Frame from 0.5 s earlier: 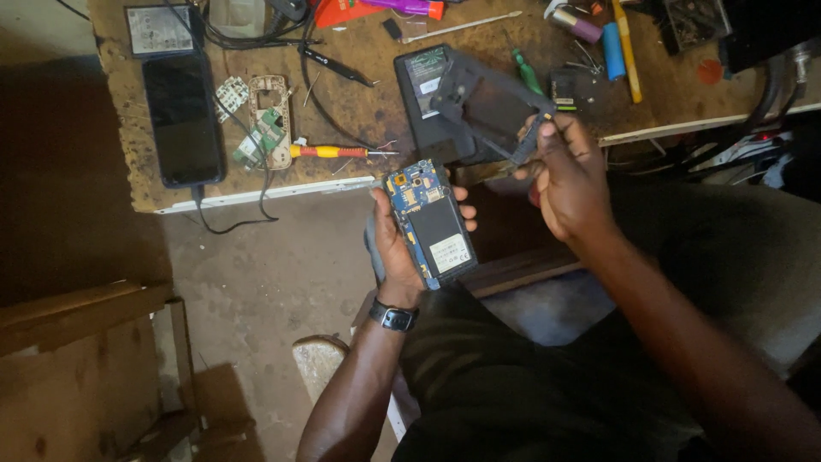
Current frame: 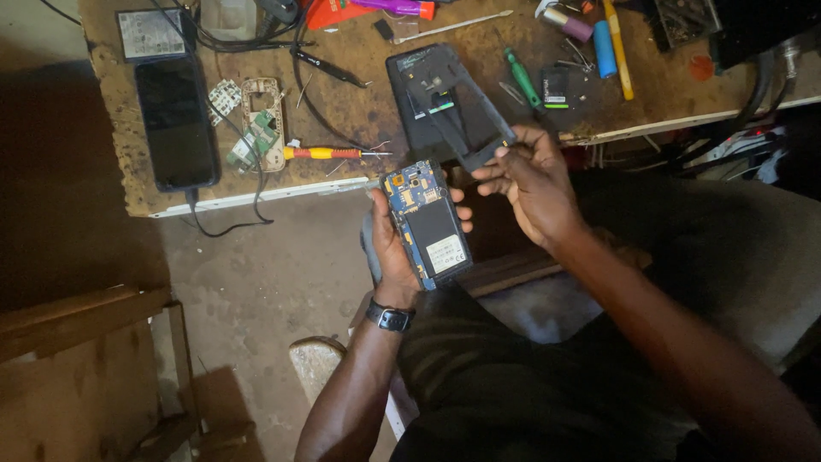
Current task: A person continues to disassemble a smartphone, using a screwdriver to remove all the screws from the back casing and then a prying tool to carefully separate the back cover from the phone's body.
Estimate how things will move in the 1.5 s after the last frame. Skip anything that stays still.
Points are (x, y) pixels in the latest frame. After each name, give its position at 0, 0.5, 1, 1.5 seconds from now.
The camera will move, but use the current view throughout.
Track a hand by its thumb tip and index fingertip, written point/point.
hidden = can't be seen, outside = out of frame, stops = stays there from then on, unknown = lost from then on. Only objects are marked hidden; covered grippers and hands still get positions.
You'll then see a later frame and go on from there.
dark gray phone back frame: (457, 108) (438, 106) (430, 105) (430, 105)
right hand: (500, 151)/(507, 136) (484, 162)/(488, 139) (472, 180)/(475, 138) (480, 179)/(473, 158)

